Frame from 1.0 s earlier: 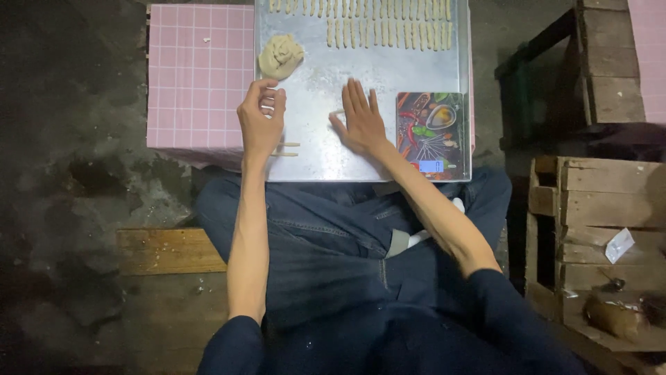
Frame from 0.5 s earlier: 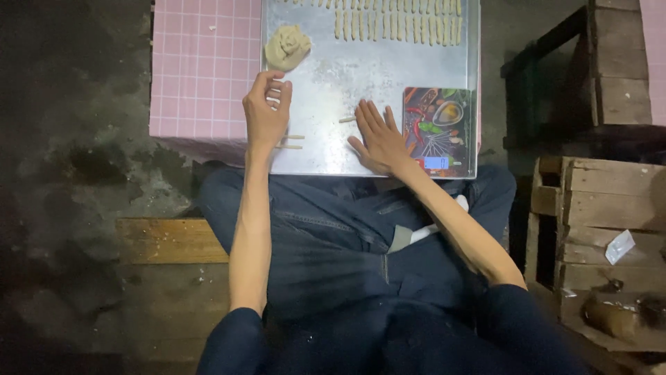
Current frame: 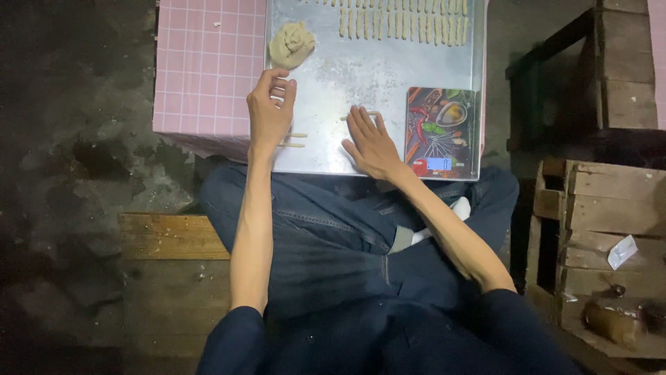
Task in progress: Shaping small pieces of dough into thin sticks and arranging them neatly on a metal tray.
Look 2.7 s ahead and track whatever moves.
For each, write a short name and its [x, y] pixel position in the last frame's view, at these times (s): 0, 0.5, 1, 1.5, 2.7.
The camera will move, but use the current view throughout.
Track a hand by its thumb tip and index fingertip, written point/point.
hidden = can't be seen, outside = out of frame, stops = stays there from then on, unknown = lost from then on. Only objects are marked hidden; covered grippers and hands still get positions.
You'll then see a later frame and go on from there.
thin dough stick: [360, 116] [350, 98] [361, 126] [349, 93] [348, 116]
left hand: [293, 82]/[290, 77] [293, 82]/[290, 78] [292, 82]/[290, 78] [293, 88]/[290, 83] [333, 116]/[336, 121]
right hand: [343, 142]/[348, 113] [324, 107]/[332, 72] [343, 163]/[345, 131] [314, 102]/[325, 71] [359, 116]/[355, 110]

